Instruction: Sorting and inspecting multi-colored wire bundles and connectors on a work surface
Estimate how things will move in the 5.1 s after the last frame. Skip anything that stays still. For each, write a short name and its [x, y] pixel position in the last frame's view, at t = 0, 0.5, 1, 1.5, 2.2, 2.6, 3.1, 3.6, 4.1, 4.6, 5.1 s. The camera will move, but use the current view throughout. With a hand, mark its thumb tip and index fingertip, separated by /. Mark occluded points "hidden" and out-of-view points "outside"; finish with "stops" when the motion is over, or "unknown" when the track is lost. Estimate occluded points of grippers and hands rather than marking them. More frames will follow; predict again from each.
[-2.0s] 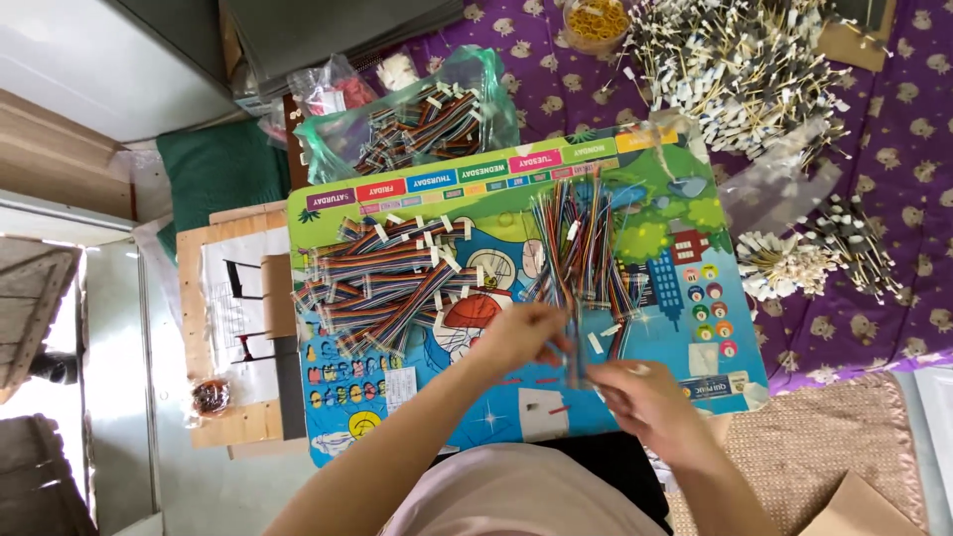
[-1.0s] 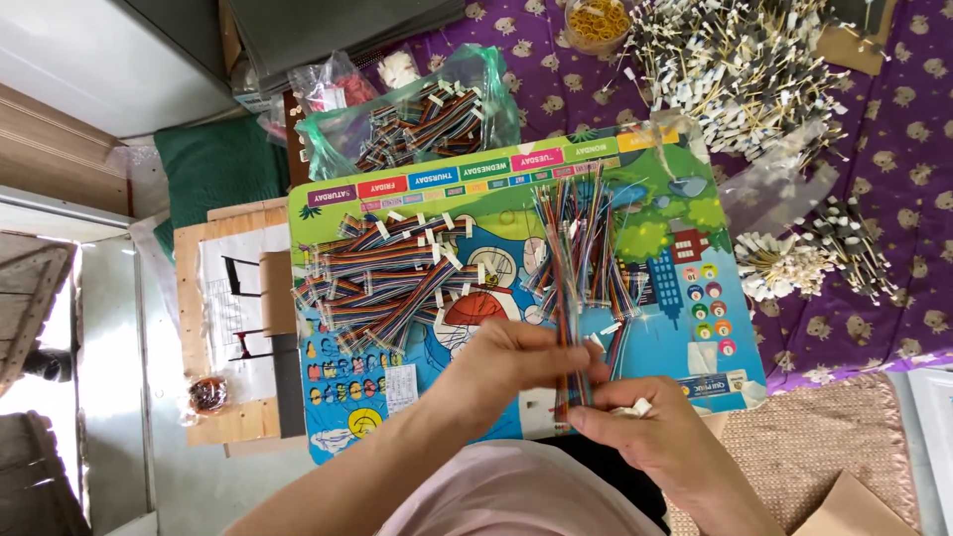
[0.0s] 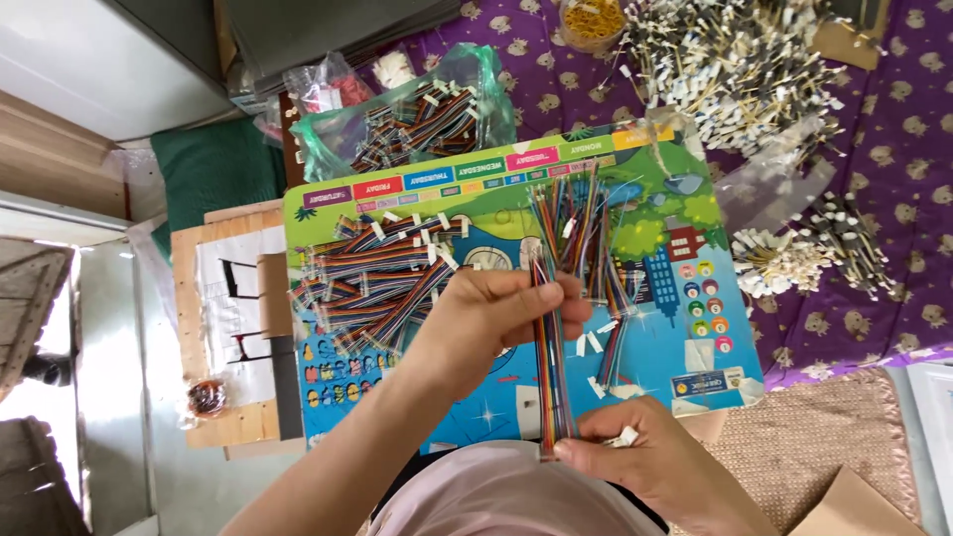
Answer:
rainbow ribbon cable: [549, 357] [550, 409] [551, 408] [547, 409] [551, 418] [547, 417] [543, 415] [542, 416] [541, 419] [525, 417] [521, 414]
handful of white connectors: [624, 438] [664, 354] [656, 349] [649, 350] [658, 335] [650, 347] [657, 341] [647, 345] [657, 375] [636, 348] [634, 344]
left hand: [557, 295]/[575, 304] [583, 359]/[578, 391] [578, 358]/[576, 396] [573, 364]/[570, 399] [591, 366]/[593, 392] [587, 360]/[584, 393] [584, 358]/[582, 386] [577, 354]/[575, 391] [584, 362]/[584, 389] [571, 359]/[569, 391] [566, 348]/[572, 371]
right hand: [556, 443]/[544, 459] [583, 349]/[584, 334] [585, 342]/[589, 358] [589, 348]/[584, 362] [595, 337]/[589, 337] [582, 343]/[577, 353] [590, 330]/[590, 330] [592, 340]/[585, 341] [595, 346]/[600, 352] [578, 338]/[578, 332] [580, 339]/[582, 338]

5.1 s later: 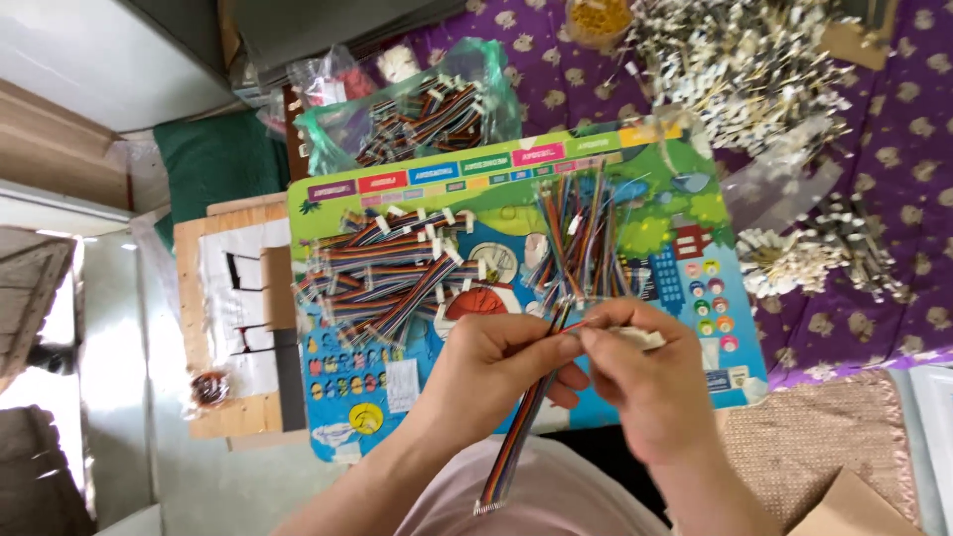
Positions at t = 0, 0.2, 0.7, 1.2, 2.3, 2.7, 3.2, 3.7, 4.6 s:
rainbow ribbon cable: [527, 408] [531, 405] [492, 372] [532, 354] [531, 379] [555, 426] [556, 418] [550, 412] [560, 418]
handful of white connectors: [642, 339] [634, 340] [632, 356] [598, 425] [648, 400] [655, 374] [645, 383] [619, 393] [621, 421]
left hand: [574, 343]/[579, 366] [569, 345]/[577, 374] [528, 300]/[546, 316] [528, 275]/[555, 280] [559, 308]/[574, 324] [595, 372]/[595, 394] [573, 346]/[589, 316] [555, 334]/[585, 321] [546, 311]/[543, 318]
right hand: [587, 334]/[589, 333] [576, 334]/[576, 334] [579, 346]/[577, 352] [543, 435]/[520, 439] [579, 390]/[577, 407] [596, 366]/[565, 344] [574, 356]/[582, 390] [556, 369]/[536, 387] [574, 368]/[559, 386]

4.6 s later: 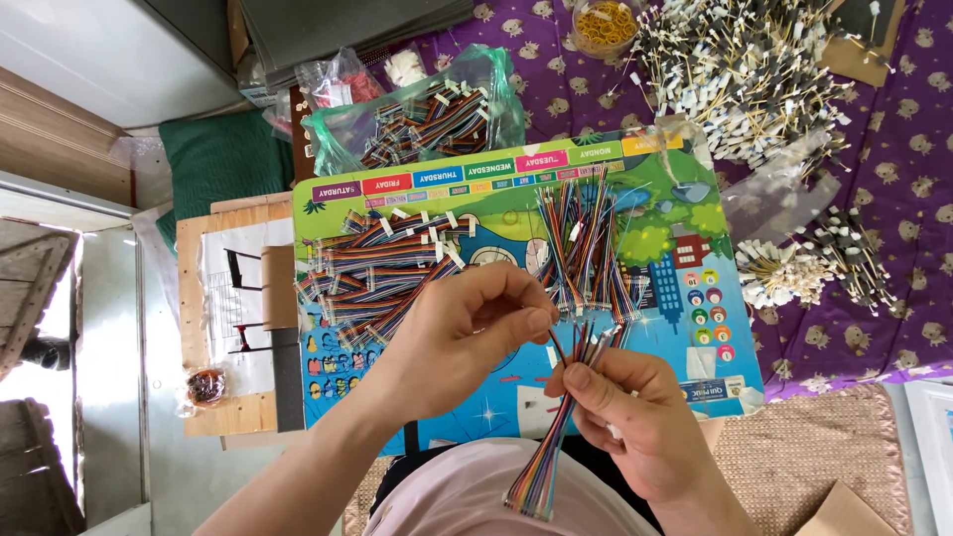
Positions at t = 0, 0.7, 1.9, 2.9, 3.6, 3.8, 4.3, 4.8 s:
rainbow ribbon cable: [560, 420] [565, 419] [531, 354] [533, 337] [533, 295] [524, 283] stops
rainbow ribbon cable: hidden hidden hidden hidden [619, 281] [644, 314] [601, 307] [584, 306]
handful of white connectors: [618, 426] [622, 398] hidden hidden hidden [700, 397] [651, 397] [650, 403]
left hand: [548, 315]/[545, 321] [552, 343]/[560, 339] [571, 339]/[608, 378] [541, 390]/[564, 377] [548, 336]/[546, 323] [616, 312]/[627, 334] [615, 329]/[626, 338] [605, 344]/[613, 348]
right hand: [573, 372]/[558, 390] [554, 378]/[584, 412] [529, 429]/[523, 449] [523, 417]/[519, 431] [627, 315]/[634, 324] [667, 342]/[661, 358] [597, 383]/[601, 405] [594, 391]/[594, 399]

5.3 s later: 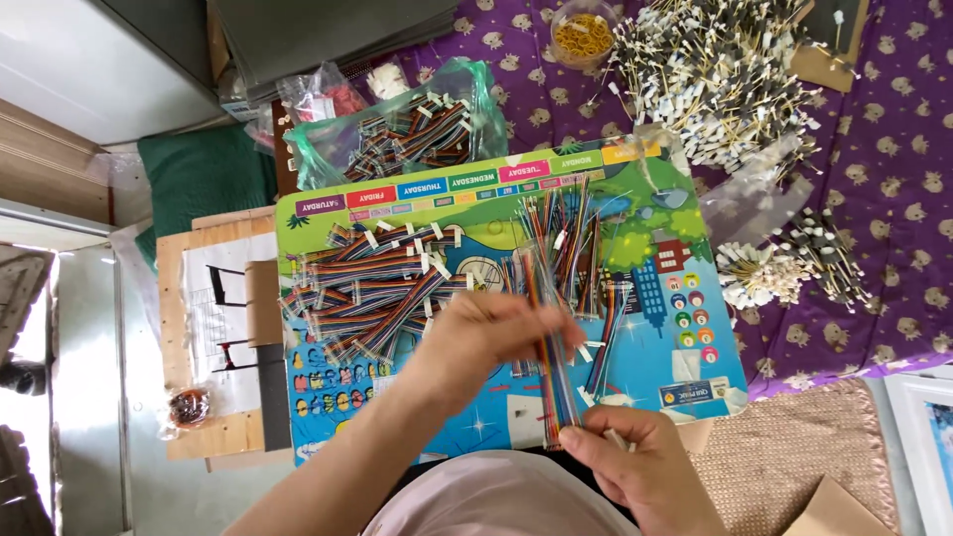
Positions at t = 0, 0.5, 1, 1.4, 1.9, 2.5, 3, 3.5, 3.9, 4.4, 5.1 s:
rainbow ribbon cable: [546, 350] [538, 412] [524, 415] [515, 418] [513, 425] [494, 425] [496, 435] [489, 420] [456, 423] [451, 439] [444, 433]
handful of white connectors: [618, 439] [630, 424] [644, 406] [632, 402] [616, 395] [607, 407] [601, 405] [595, 404] [584, 392] [586, 435] [612, 433]
white connector housing: hidden hidden hidden hidden hidden hidden hidden hidden [564, 358] [539, 391] [549, 403]
left hand: [557, 313]/[566, 338] [587, 373]/[576, 399] [572, 376]/[581, 386] [567, 370]/[565, 396] [555, 378]/[558, 396] [537, 377]/[548, 381] [551, 381]/[553, 395] [547, 364]/[558, 379] [512, 373]/[523, 392] [514, 414]/[533, 415] [521, 423]/[525, 432]
right hand: [564, 434]/[558, 449] [586, 322]/[565, 336] [601, 337]/[617, 380] [587, 350]/[569, 339] [572, 334]/[578, 357] [567, 340]/[554, 368] [540, 339]/[528, 334] [559, 326]/[533, 334] [569, 359]/[525, 325] [545, 410]/[519, 373] [560, 401]/[545, 386]

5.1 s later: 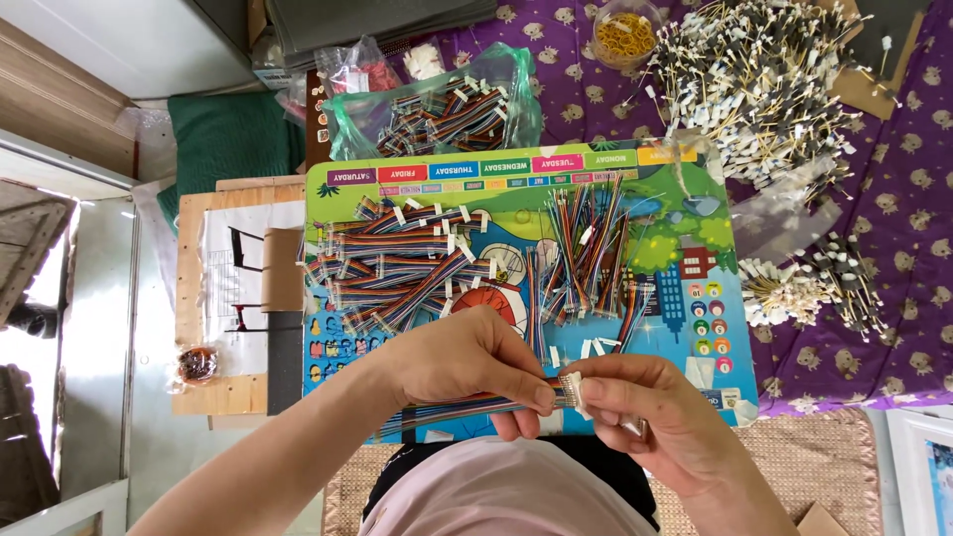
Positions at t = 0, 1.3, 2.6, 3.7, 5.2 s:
rainbow ribbon cable: [469, 406] [466, 395] [461, 392] [472, 381] [465, 360]
handful of white connectors: [633, 426] [626, 430] [611, 384] stops
white connector housing: [572, 390] [565, 391] [555, 363] stops
left hand: [552, 402]/[553, 412] [545, 402]/[533, 413] [540, 381]/[523, 402] [541, 373]/[518, 397] [550, 369]/[536, 373]
right hand: [583, 390]/[569, 374] [576, 391]/[563, 379] [557, 371]/[560, 371] stops

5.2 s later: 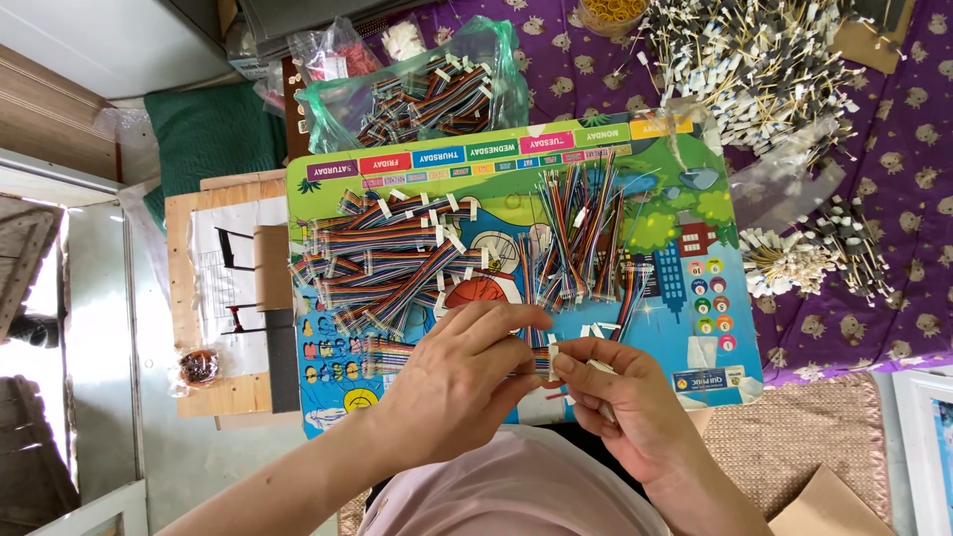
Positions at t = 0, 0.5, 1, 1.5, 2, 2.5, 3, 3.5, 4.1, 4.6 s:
rainbow ribbon cable: [454, 360] [448, 360] [403, 287] hidden hidden hidden hidden hidden hidden hidden
rainbow ribbon cable: hidden hidden [568, 240] [654, 259] [649, 267] [647, 259] stops
rainbow ribbon cable: hidden hidden hidden hidden hidden [585, 261] [591, 264] [601, 253] [564, 268] [555, 311]
handful of white connectors: [603, 371] [589, 376] [642, 362] [683, 351] [675, 372] [591, 338] [596, 332] [615, 359] hidden hidden
left hand: [541, 369]/[527, 373] [542, 370]/[524, 373] [504, 292]/[498, 291] [542, 307]/[525, 309] [538, 249]/[536, 242] [524, 264]/[530, 242] [546, 231]/[543, 231] [578, 307]/[558, 241] [576, 283]/[597, 279] [550, 213]/[570, 219]
right hand: [559, 363]/[556, 353] [546, 364]/[544, 360] [592, 280]/[598, 293] [678, 299]/[666, 306] [681, 322]/[667, 322] [586, 292]/[563, 293] [579, 285]/[563, 285] [579, 313]/[594, 340] [586, 352]/[608, 384] [570, 403]/[559, 427]

